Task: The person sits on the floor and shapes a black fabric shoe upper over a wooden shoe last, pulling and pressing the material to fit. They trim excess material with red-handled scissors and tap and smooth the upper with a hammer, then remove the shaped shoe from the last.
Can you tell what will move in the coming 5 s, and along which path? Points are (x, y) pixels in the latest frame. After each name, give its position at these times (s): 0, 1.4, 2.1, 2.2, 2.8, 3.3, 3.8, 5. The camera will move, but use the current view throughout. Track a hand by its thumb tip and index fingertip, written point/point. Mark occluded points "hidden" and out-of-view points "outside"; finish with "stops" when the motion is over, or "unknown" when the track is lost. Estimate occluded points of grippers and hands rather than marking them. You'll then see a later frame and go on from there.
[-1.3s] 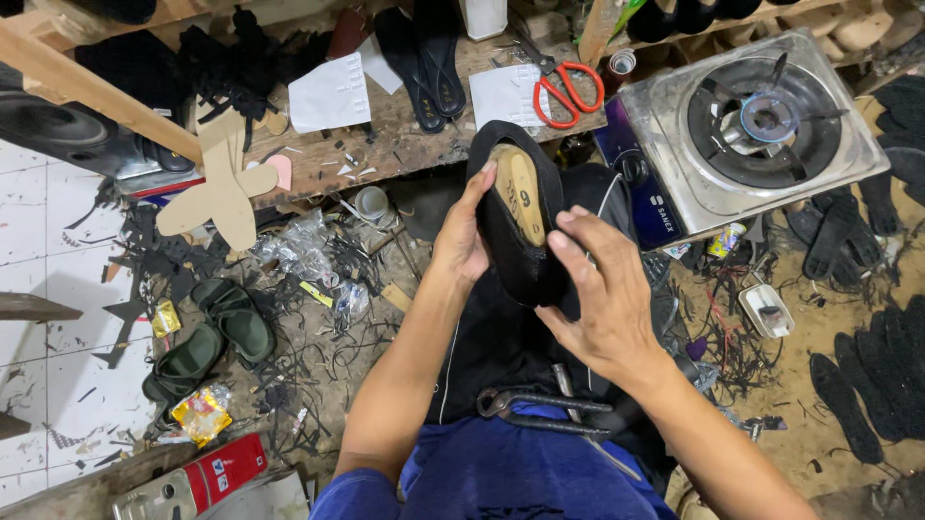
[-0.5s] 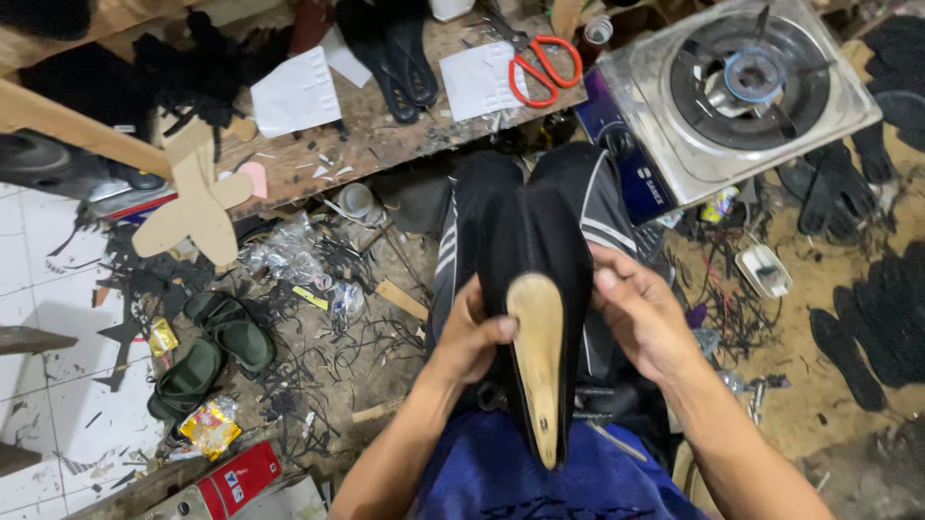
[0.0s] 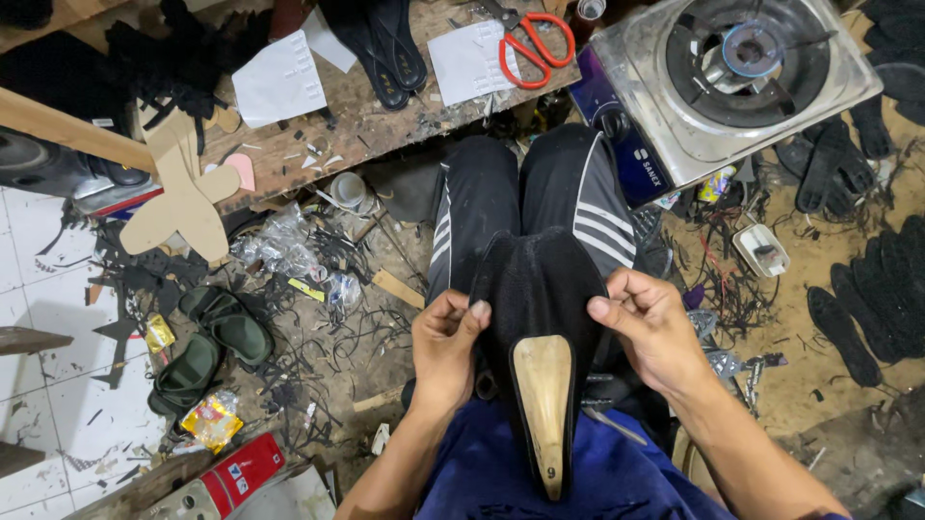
wooden shoe last with black fabric upper: (541, 347) (512, 173) (539, 164) (541, 162) (543, 158) (543, 150) (547, 131) (497, 186)
metal lasting pincers: (596, 387) (596, 387) (594, 216) (591, 201) (577, 195) (593, 187) (591, 171) (482, 246)
left hand: (484, 308)/(482, 315) (491, 209)/(483, 203) (538, 166)/(543, 122) (543, 169)/(545, 126) (548, 183)/(559, 133) (562, 161)/(571, 119) (552, 154)/(558, 92) (434, 230)/(436, 190)
right hand: (595, 308)/(608, 310) (535, 358)/(532, 339) (571, 237)/(580, 227) (579, 229)/(570, 212) (563, 214)/(579, 202) (577, 203)/(589, 195) (578, 181)/(573, 195) (483, 267)/(499, 255)

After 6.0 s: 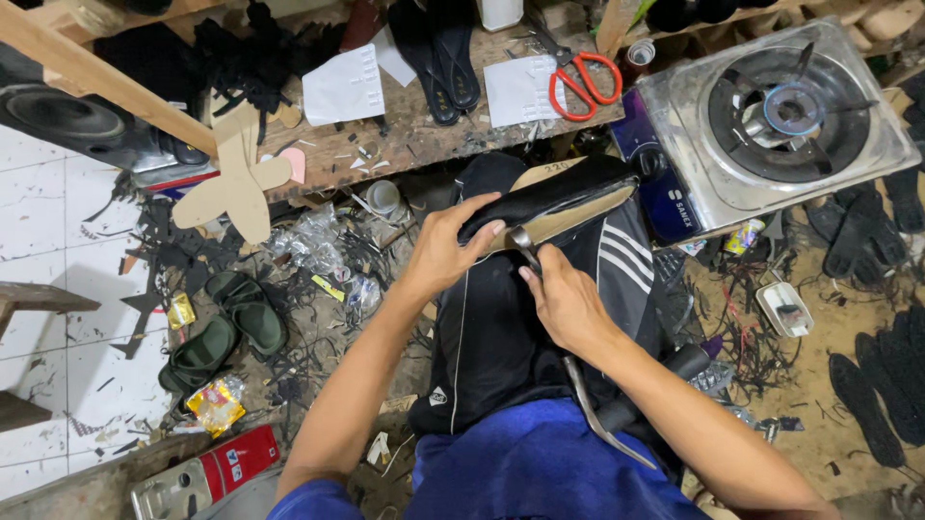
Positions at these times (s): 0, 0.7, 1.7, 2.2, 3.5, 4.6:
wooden shoe last with black fabric upper: (549, 202) (552, 214) (544, 217) (537, 218) (580, 257) (542, 316)
metal lasting pincers: (529, 256) (534, 368) stops
left hand: (500, 228)/(496, 193) (493, 265)/(495, 213) (533, 276)/(537, 224) (520, 209)/(535, 206) (541, 250)/(574, 242) (553, 307)/(541, 230)
right hand: (521, 271)/(542, 262) (578, 283)/(587, 262) (563, 345)/(592, 286) (585, 332)/(624, 278) (580, 322)/(599, 255) (581, 280)/(577, 271)

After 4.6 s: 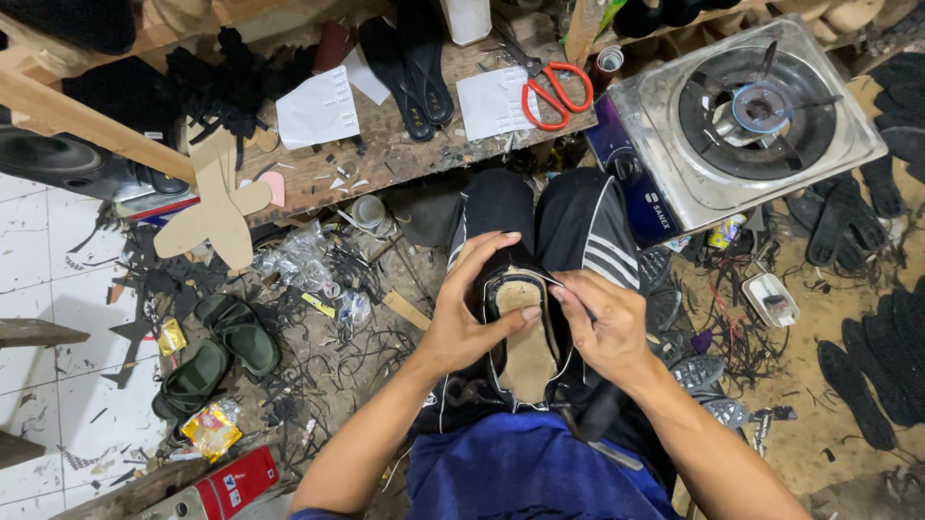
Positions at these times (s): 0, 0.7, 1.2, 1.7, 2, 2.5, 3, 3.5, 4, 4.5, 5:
wooden shoe last with black fabric upper: (523, 325) (528, 323) (530, 321) (530, 237) (517, 276) (515, 284) (498, 267) (512, 253) (567, 292) (577, 282) (539, 280)
left hand: (534, 315)/(516, 240) (531, 298)/(526, 226) (544, 303)/(530, 234) (551, 269)/(533, 204) (532, 314)/(498, 228) (474, 342)/(423, 264) (484, 296)/(495, 251) (520, 313)/(500, 237) (552, 228)/(545, 192) (587, 257)/(575, 217) (547, 271)/(522, 201)
right hand: (560, 287)/(556, 277) (529, 289)/(533, 233) (552, 271)/(543, 235) (564, 262)/(558, 224) (560, 299)/(552, 281) (563, 323)/(559, 305) (564, 380)/(549, 377) (544, 371)/(567, 322) (601, 308)/(576, 306) (634, 268)/(623, 248) (555, 232)/(561, 216)

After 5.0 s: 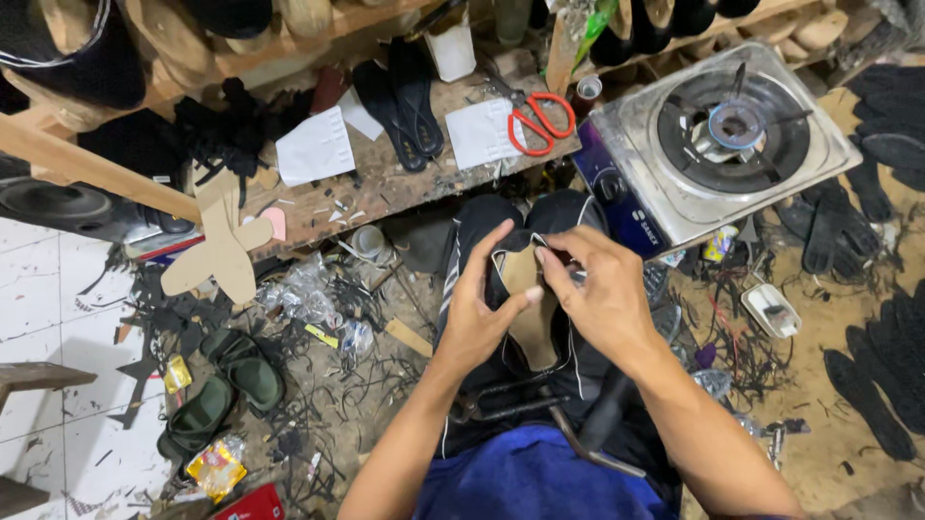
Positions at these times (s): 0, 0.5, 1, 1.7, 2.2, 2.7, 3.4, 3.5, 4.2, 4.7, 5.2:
wooden shoe last with black fabric upper: (530, 300) (525, 300) (525, 288) (789, 199) (812, 156) (802, 158) (521, 242) (506, 237) (462, 218) (511, 230) (514, 232)
left hand: (538, 292)/(510, 226) (520, 251)/(515, 227) (528, 279)/(502, 240) (523, 265)/(533, 237) (517, 266)/(527, 242) (514, 262)/(525, 240) (503, 279)/(511, 227) (493, 272)/(499, 226) (425, 192)/(455, 184) (457, 233)/(447, 207) (499, 186)/(495, 147)
right hand: (543, 254)/(548, 238) (532, 258)/(541, 246) (587, 257)/(586, 230) (823, 223)/(819, 210) (842, 140)/(862, 134) (818, 151)/(845, 146) (613, 321)/(607, 274) (614, 310)/(602, 275) (594, 315)/(581, 300) (610, 281)/(584, 246) (571, 306)/(530, 313)

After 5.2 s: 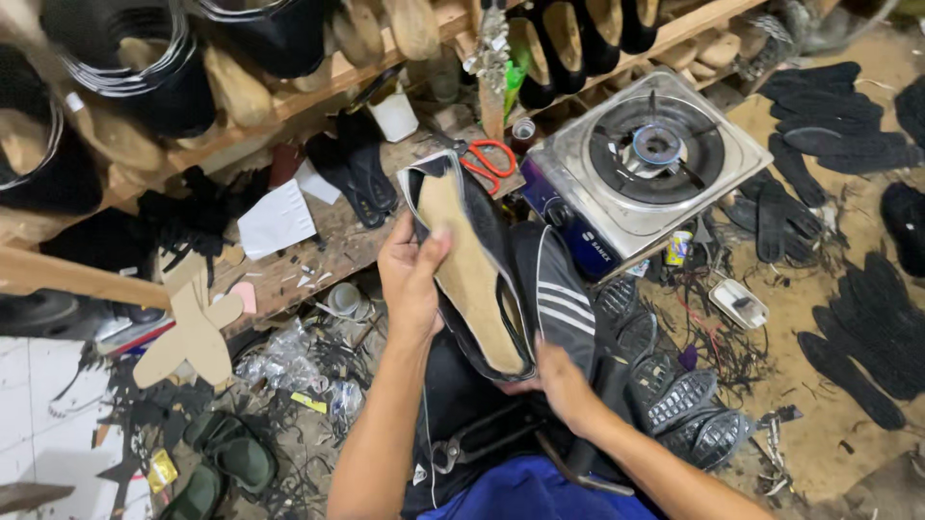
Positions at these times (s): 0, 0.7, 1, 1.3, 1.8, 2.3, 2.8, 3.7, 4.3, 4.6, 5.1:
wooden shoe last with black fabric upper: (470, 272) (520, 277) (538, 270) (526, 270) (529, 271) (527, 266) (528, 270) (525, 270) (516, 292) stops
metal lasting pincers: (484, 436) (557, 342) (607, 234) (586, 234) (586, 239) (589, 252) (551, 271) (549, 271) (547, 266) stops
left hand: (444, 233)/(436, 198) (534, 260)/(524, 220) (539, 266)/(531, 228) (538, 276)/(529, 237) (542, 277)/(530, 240) (547, 271)/(533, 222) (534, 279)/(530, 224) (530, 277)/(527, 223) (509, 280)/(521, 223) (511, 274)/(519, 227) (517, 252)/(518, 220)
right hand: (538, 333)/(502, 345) (563, 373)/(541, 341) (581, 255)/(589, 238) (560, 243)/(575, 238) (566, 244)/(582, 244) (621, 288)/(604, 266) (580, 292)/(575, 277) (583, 289)/(581, 274) (578, 282)/(579, 270) (581, 293)/(576, 275) (574, 293)/(573, 269)

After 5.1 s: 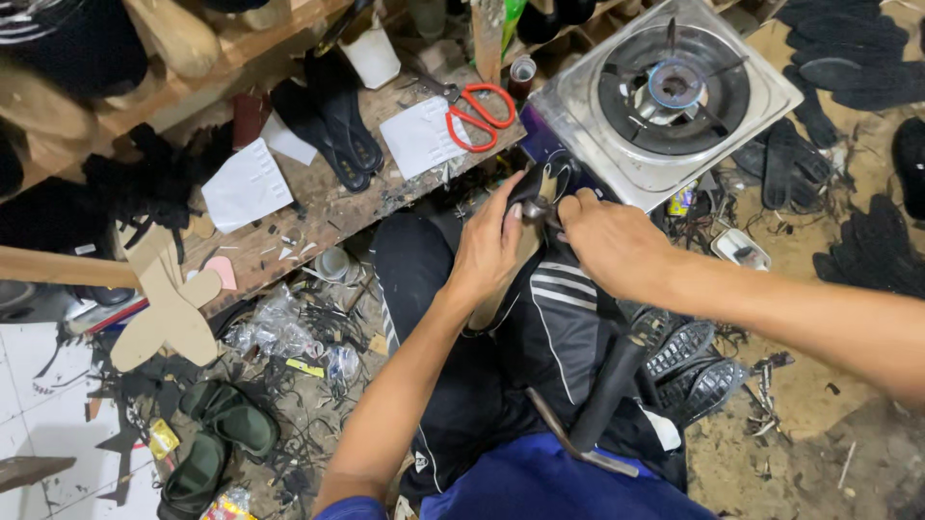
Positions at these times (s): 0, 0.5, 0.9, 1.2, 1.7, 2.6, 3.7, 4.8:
wooden shoe last with black fabric upper: (520, 248) (517, 249) (520, 249) (522, 250) (522, 252) (513, 261) (494, 267) (496, 277)
metal lasting pincers: (549, 214) (549, 219) (552, 211) (558, 210) (561, 214) (563, 223) (520, 447) (520, 447)
black-handled shoemaker's hammer: (601, 404) (601, 404) (601, 404) (601, 404) (601, 404) (601, 404) (591, 420) (589, 258)
left hand: (516, 207)/(517, 170) (514, 202)/(521, 180) (518, 203)/(522, 179) (520, 198)/(527, 177) (527, 201)/(529, 180) (520, 204)/(530, 192) (486, 199)/(503, 173) (500, 235)/(498, 202)
right hand: (578, 250)/(577, 223) (576, 230)/(576, 216) (581, 240)/(580, 219) (596, 233)/(596, 218) (603, 234)/(592, 214) (559, 247)/(567, 223) (608, 426)/(579, 381) (537, 256)/(536, 244)

